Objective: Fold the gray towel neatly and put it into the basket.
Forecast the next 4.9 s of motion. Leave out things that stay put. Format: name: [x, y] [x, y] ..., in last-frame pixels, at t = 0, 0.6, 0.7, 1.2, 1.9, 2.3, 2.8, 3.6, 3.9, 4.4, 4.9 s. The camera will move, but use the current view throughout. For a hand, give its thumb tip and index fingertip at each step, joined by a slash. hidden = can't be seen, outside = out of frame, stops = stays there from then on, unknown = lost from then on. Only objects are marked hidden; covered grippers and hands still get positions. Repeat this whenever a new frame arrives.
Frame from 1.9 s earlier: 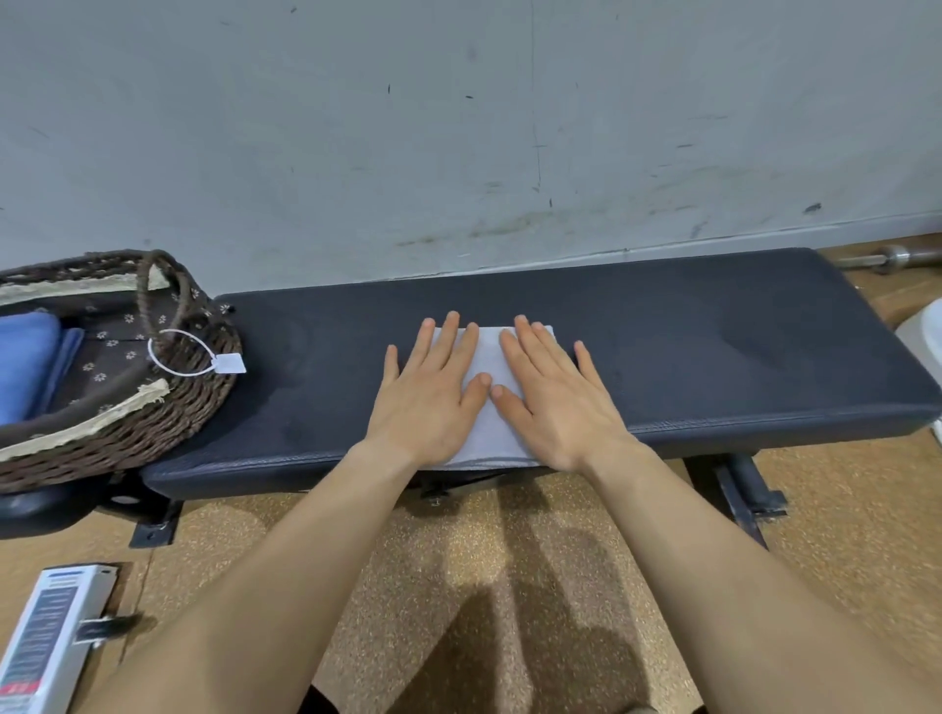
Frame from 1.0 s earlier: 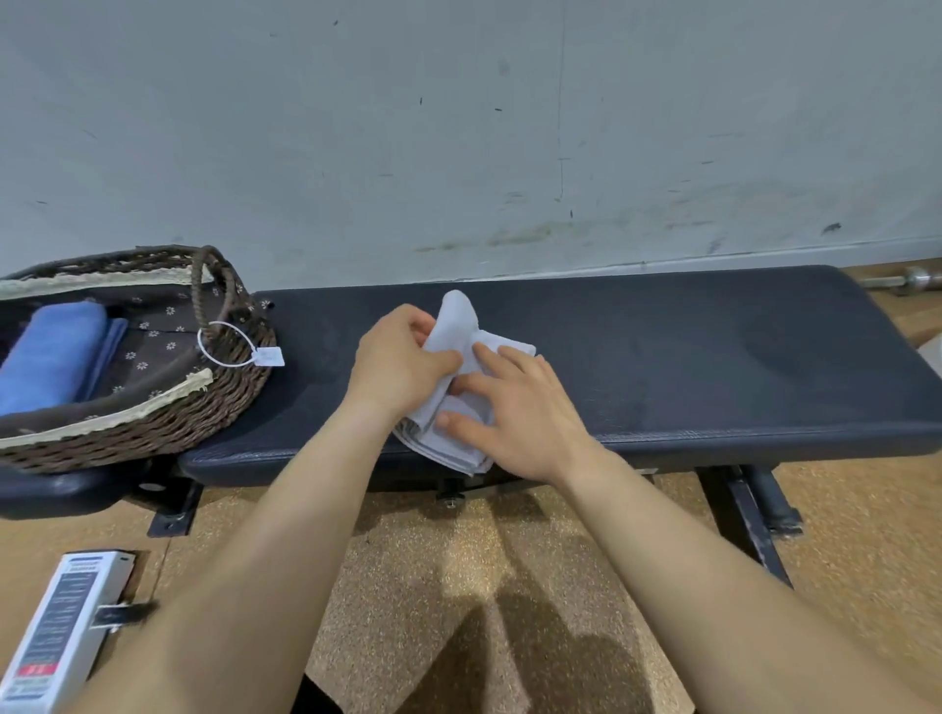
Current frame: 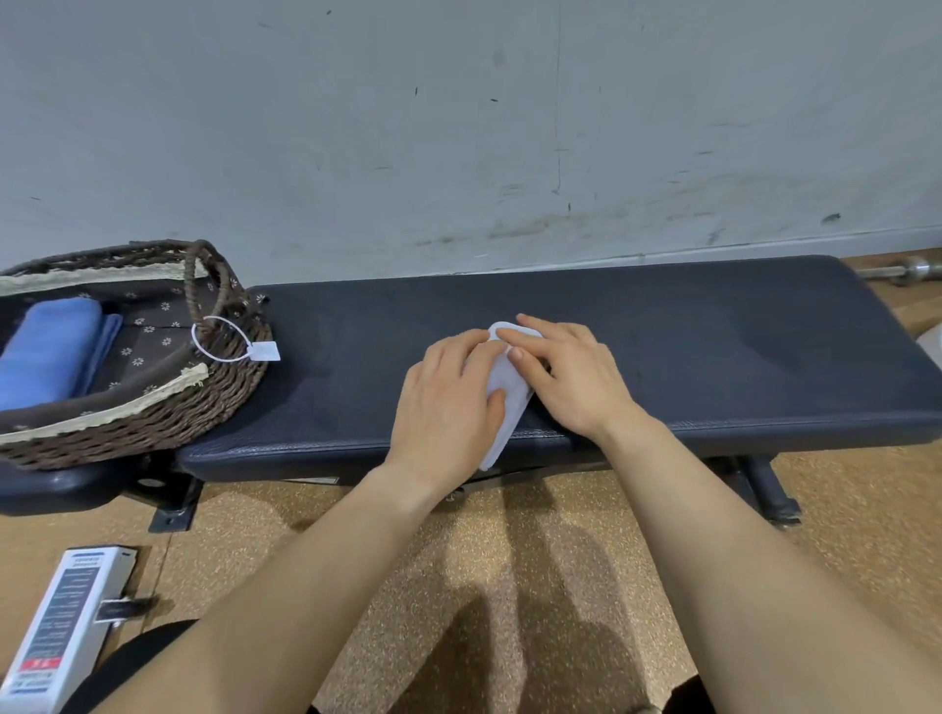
gray towel: [497, 395] [501, 400] [509, 405] [507, 429] [371, 395] [123, 296] [156, 342] [164, 364] [147, 353] [154, 344] [154, 344]
left hand: [493, 388]/[498, 347] [495, 397]/[450, 336] [498, 410]/[455, 366] [477, 453]/[456, 431] [251, 447]/[263, 410] outside [78, 390]/[57, 365] [85, 383]/[81, 326] [70, 375]/[66, 328] [102, 300]/[109, 240] [500, 236]/[489, 189]
right hand: [515, 346]/[498, 329] [523, 373]/[472, 324] [528, 390]/[489, 350] [534, 441]/[539, 415] [338, 377]/[352, 339] [35, 243]/[53, 177] [110, 292]/[81, 278] [98, 411]/[109, 343] [63, 404]/[102, 335] [232, 239]/[259, 188] [647, 215]/[650, 169]

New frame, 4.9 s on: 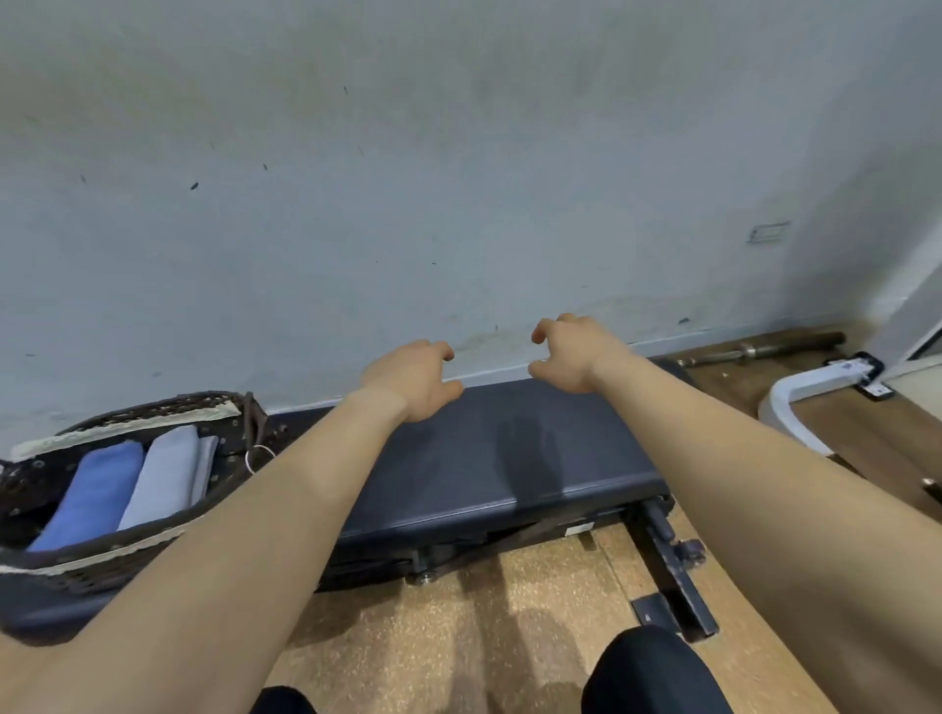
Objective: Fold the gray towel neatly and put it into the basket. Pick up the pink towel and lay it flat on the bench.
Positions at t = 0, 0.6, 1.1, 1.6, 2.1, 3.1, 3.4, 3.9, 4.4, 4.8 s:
left hand: [459, 379]/[448, 350] [557, 264]/[546, 262] outside unknown
right hand: [537, 363]/[536, 335] [636, 277]/[643, 261] outside unknown

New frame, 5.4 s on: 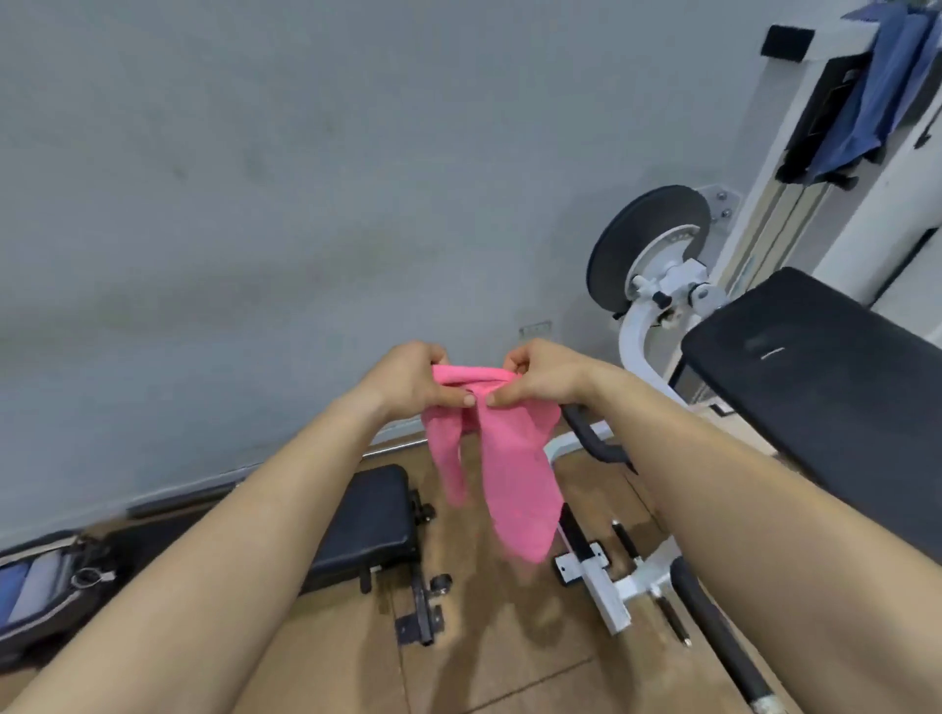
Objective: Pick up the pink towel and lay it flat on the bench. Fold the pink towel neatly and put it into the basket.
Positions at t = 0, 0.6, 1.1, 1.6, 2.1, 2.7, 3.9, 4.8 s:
pink towel: [500, 446] [97, 571] [55, 528] [80, 486] [88, 536] [179, 558] [250, 549] [232, 555]
left hand: [473, 403]/[438, 387] [44, 578]/[15, 573] outside outside outside [118, 542]/[120, 544] [209, 545]/[200, 522] [292, 518]/[297, 501]
right hand: [488, 405]/[509, 391] [107, 496]/[142, 494] [90, 464]/[139, 464] [146, 445]/[158, 444] [134, 515]/[154, 520] [241, 503]/[248, 505] [240, 536]/[251, 517] [339, 509]/[347, 504]

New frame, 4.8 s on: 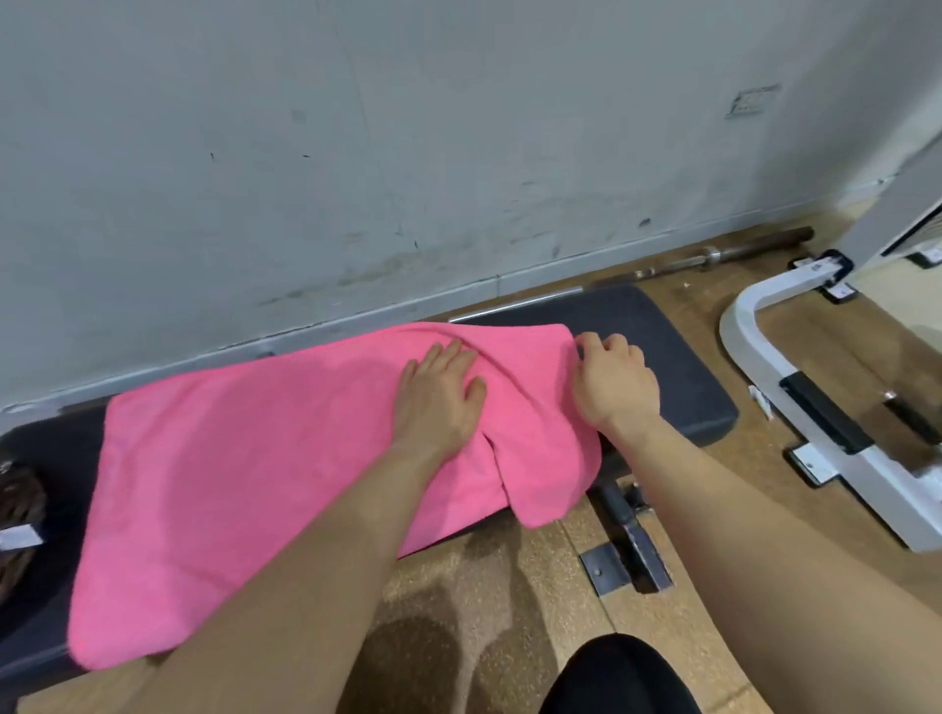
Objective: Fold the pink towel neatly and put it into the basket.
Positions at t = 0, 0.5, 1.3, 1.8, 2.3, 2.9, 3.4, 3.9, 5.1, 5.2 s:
pink towel: [339, 464] [370, 464] [349, 463] [409, 460] [354, 478] [332, 493] [362, 482] [426, 450] [518, 427] [523, 428]
left hand: [476, 378]/[470, 345] [504, 392]/[479, 341] [502, 394]/[475, 341] [191, 550]/[158, 506] [105, 604]/[92, 569] [94, 571]/[97, 608] [141, 520]/[126, 493] [141, 407]/[147, 388] [542, 272]/[551, 270] [556, 282]/[563, 280]
right hand: [586, 355]/[585, 348] [562, 303]/[554, 294] [558, 385]/[570, 345] [298, 538]/[295, 494] [136, 665]/[107, 623] [122, 674]/[124, 593] [175, 571]/[178, 564] [247, 535]/[258, 546] [648, 429]/[654, 446] [657, 436]/[662, 449]

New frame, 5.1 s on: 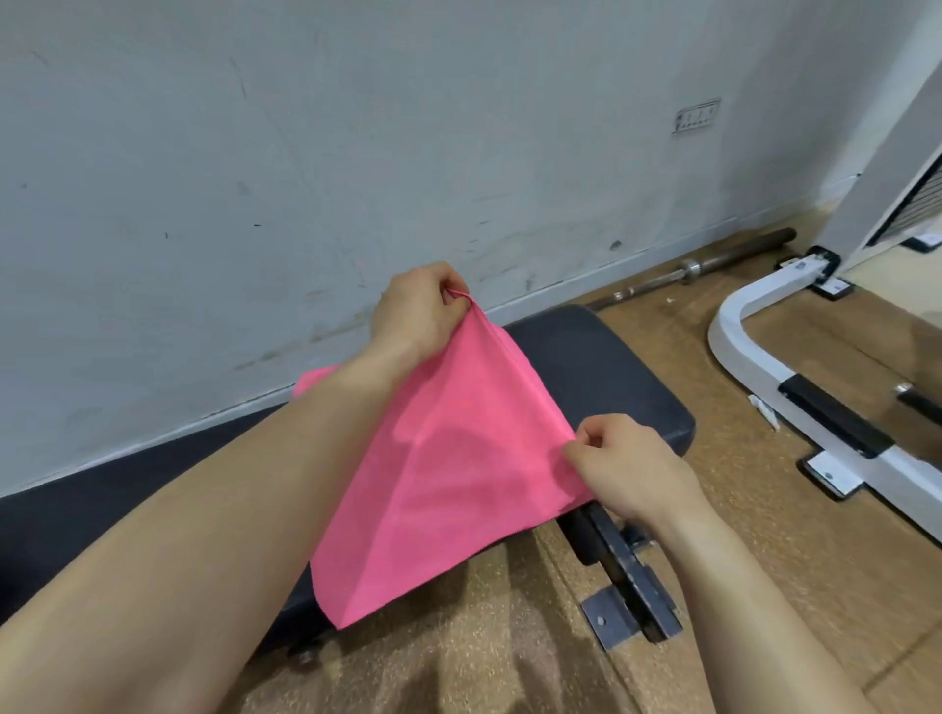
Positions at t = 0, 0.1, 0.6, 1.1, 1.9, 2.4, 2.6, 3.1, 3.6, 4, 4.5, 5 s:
pink towel: [442, 464] [451, 465] [456, 461] [445, 476] [445, 499] [447, 501] [421, 507] [250, 553] [77, 613] [218, 563] [235, 460] [224, 509]
left hand: [458, 301]/[466, 298] [479, 310]/[486, 307] [488, 332]/[469, 313] [498, 380]/[485, 375] [455, 390]/[459, 382] [433, 406]/[431, 400] [354, 463]/[351, 464] outside outside outside [45, 388]/[44, 379] [56, 551]/[61, 551]
right hand: [574, 451]/[585, 469] [589, 458]/[597, 472] [585, 436]/[602, 433] [537, 407]/[538, 352] [472, 401]/[481, 398] [474, 367]/[471, 374] [455, 372]/[452, 383] [392, 295]/[398, 318] [292, 325]/[307, 352] [340, 330]/[337, 342] [332, 307]/[331, 314] [364, 430]/[373, 447]

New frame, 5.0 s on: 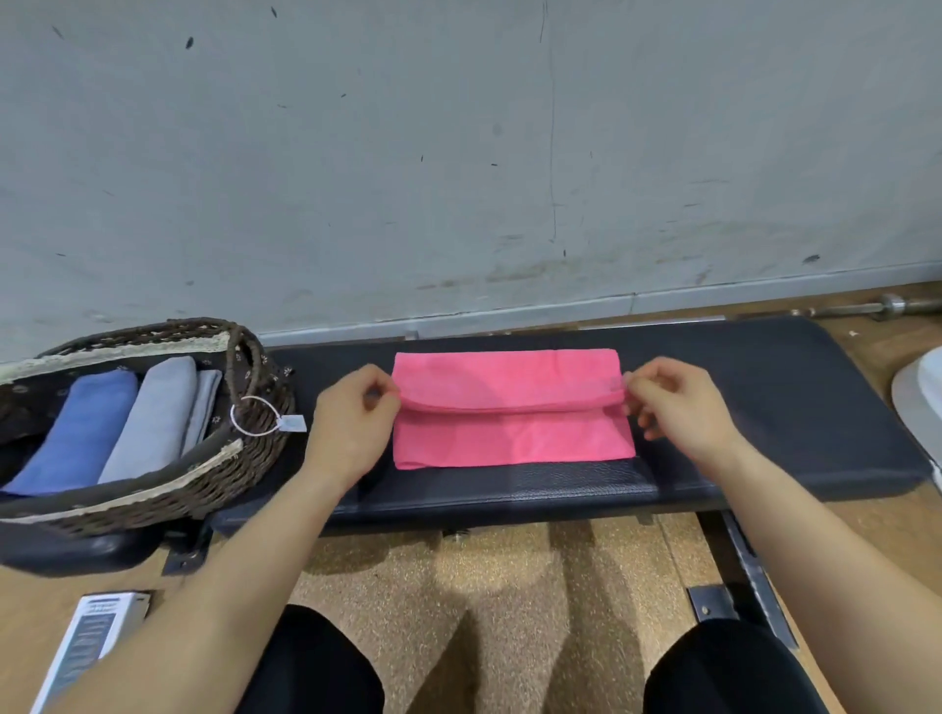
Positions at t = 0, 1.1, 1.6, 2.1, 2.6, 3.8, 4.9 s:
pink towel: [509, 408] [516, 417] [509, 418] [506, 417] [487, 420] [509, 425] [504, 430]
left hand: [390, 399]/[399, 401] [503, 386]/[502, 356] [471, 401]/[451, 357] [398, 410]/[381, 392] [400, 396]/[397, 388] [558, 405]/[547, 401] [471, 420]/[447, 413]
right hand: [629, 380]/[632, 396] [550, 400]/[551, 365] [547, 409]/[568, 362] [528, 436]/[518, 381] [499, 466]/[496, 416] [581, 457]/[579, 428] [515, 462]/[514, 415]

